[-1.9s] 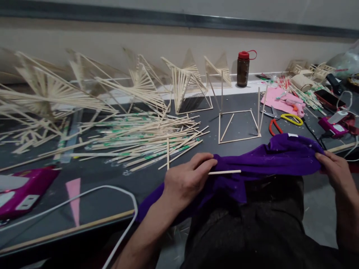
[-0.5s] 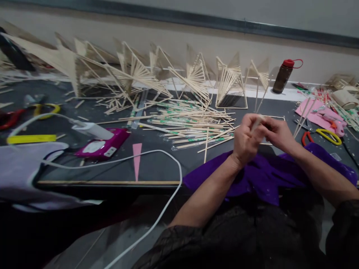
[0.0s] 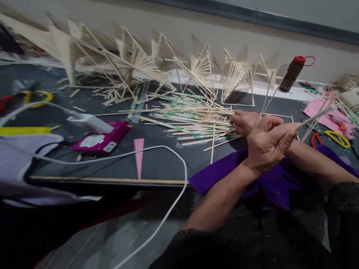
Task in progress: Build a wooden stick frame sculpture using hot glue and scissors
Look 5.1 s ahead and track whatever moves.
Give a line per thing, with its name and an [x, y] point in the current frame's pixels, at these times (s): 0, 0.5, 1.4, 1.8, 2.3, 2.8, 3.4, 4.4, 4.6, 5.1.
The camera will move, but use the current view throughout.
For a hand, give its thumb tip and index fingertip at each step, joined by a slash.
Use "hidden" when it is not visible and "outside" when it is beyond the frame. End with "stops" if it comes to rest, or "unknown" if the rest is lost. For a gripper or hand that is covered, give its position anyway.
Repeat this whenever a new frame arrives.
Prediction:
thin wooden stick: [306, 123] [296, 116] [255, 109] [266, 113] [264, 119] [268, 123] [257, 124] [278, 119] hidden hidden
thin wooden stick: hidden [221, 92] [270, 101] [265, 119] [265, 117] [273, 125] [263, 123] [279, 127] [277, 125] [282, 119]
left hand: [297, 133]/[300, 126] [295, 130]/[304, 122] [267, 104]/[263, 106] [280, 117]/[271, 119] [277, 121]/[268, 125] [272, 129]/[267, 135] [260, 132]/[257, 138] [270, 137]/[268, 132] [272, 152]/[271, 146] [268, 128]/[265, 129]
right hand: [233, 123]/[231, 126] [218, 110]/[217, 110] [271, 123]/[272, 123] [268, 136]/[268, 136] [265, 132]/[267, 136] [273, 119]/[272, 123] [263, 120]/[264, 129] [287, 108]/[285, 112] [284, 108]/[284, 112] [286, 107]/[283, 109]

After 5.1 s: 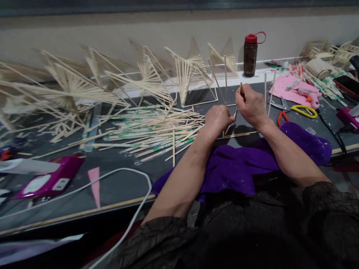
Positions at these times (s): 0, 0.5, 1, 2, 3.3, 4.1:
thin wooden stick: hidden hidden [219, 110] [220, 112] [219, 112] [212, 100]
thin wooden stick: [237, 107] [235, 109] [233, 111] [227, 115] [229, 113] [227, 129]
left hand: [232, 119]/[230, 121] [229, 124]/[230, 125] [225, 121]/[225, 120] [222, 125]/[223, 128] [222, 125]/[222, 128] [216, 114]/[215, 115]
right hand: [237, 93]/[235, 96] [236, 96]/[235, 100] [233, 101]/[235, 107] [226, 110]/[229, 114] [227, 107]/[229, 113] [222, 127]/[225, 130]

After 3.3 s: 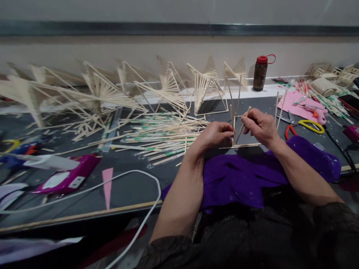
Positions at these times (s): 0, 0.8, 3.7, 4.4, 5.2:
thin wooden stick: [232, 123] [227, 112] hidden [235, 131] [234, 130]
thin wooden stick: [243, 125] [241, 139] [158, 119] [244, 118] [238, 129]
left hand: [234, 136]/[234, 137] [229, 125]/[229, 125] [238, 122]/[237, 125] [243, 132]/[239, 132] [237, 136]/[236, 136]
right hand: [242, 119]/[242, 125] [237, 137]/[238, 140] [148, 101]/[157, 107] [244, 114]/[243, 117] [236, 121]/[235, 125]

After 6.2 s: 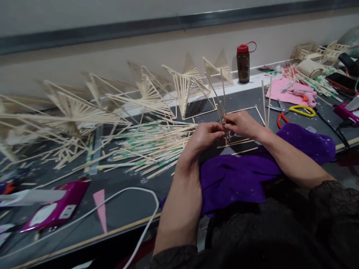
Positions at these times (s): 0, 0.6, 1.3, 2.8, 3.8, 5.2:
thin wooden stick: [222, 123] [221, 123] [221, 125] [220, 127] [213, 124] [206, 117]
thin wooden stick: [225, 122] [224, 121] [224, 124] [223, 127] [215, 126] [208, 119]
red and yellow handled scissors: [290, 113] [290, 113] [290, 113] [290, 113] [286, 115] outside
left hand: [226, 135]/[225, 136] [224, 135]/[226, 137] [223, 135]/[225, 137] [215, 112]/[217, 113] [204, 107]/[204, 109] [204, 110]/[207, 108]
right hand: [227, 126]/[226, 131] [226, 128]/[225, 134] [225, 129]/[225, 135] [220, 132]/[221, 136] [293, 112]/[294, 113] outside/[335, 54]

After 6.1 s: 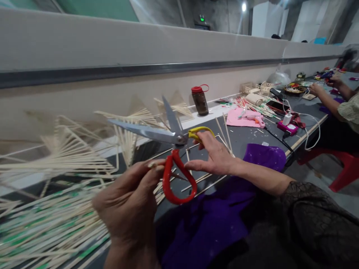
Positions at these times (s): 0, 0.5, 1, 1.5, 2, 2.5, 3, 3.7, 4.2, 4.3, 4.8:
thin wooden stick: [168, 173] [172, 178] [175, 184] [179, 189] [178, 190] [179, 189] [178, 191] [190, 190] [197, 196] [198, 194] [182, 194]
thin wooden stick: [171, 174] [174, 179] [177, 185] [180, 190] [179, 190] [180, 190] [179, 191] [191, 191] [198, 197] [199, 195] [186, 194]
red and yellow handled scissors: [178, 140] [175, 142] [172, 153] [170, 153] [168, 153] [170, 153] [165, 157] [194, 157] [211, 164] [214, 162] [221, 151]
left hand: [164, 164]/[158, 160] [167, 175]/[164, 173] unknown
right hand: [178, 167]/[187, 138] [181, 169]/[187, 133] [183, 158]/[179, 147] [265, 130]/[267, 121] [263, 130]/[263, 123] [263, 127]/[264, 126] [263, 127]/[263, 126] [218, 158]/[210, 146] [212, 192]/[217, 146] [216, 186]/[223, 143] [231, 172]/[223, 149]

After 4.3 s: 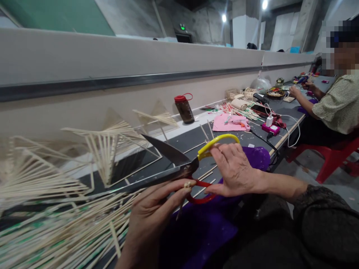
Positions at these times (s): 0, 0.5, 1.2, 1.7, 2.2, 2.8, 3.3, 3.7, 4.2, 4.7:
thin wooden stick: [182, 200] [166, 202] [136, 195] [135, 193] hidden hidden hidden hidden [152, 184] [155, 183]
thin wooden stick: [183, 201] [170, 201] [139, 194] hidden hidden hidden hidden hidden hidden hidden
red and yellow handled scissors: [191, 166] [191, 155] [182, 169] [186, 167] [186, 169] [186, 170] [190, 171] [192, 170] stops
left hand: [189, 188]/[188, 184] [166, 189]/[163, 189] [135, 172]/[134, 165] [150, 177]/[157, 173] [154, 174]/[158, 169] [157, 178]/[162, 172] [160, 178]/[171, 172] [163, 178]/[170, 177] [166, 175]/[167, 176] [166, 177]/[169, 184]
right hand: [201, 190]/[205, 149] [214, 175]/[204, 155] [189, 186]/[190, 168] [194, 180]/[194, 163] [191, 183]/[192, 166] [186, 187]/[192, 170] [201, 181]/[196, 172] [204, 180]/[199, 171] [202, 182]/[197, 173] [205, 179]/[201, 173]

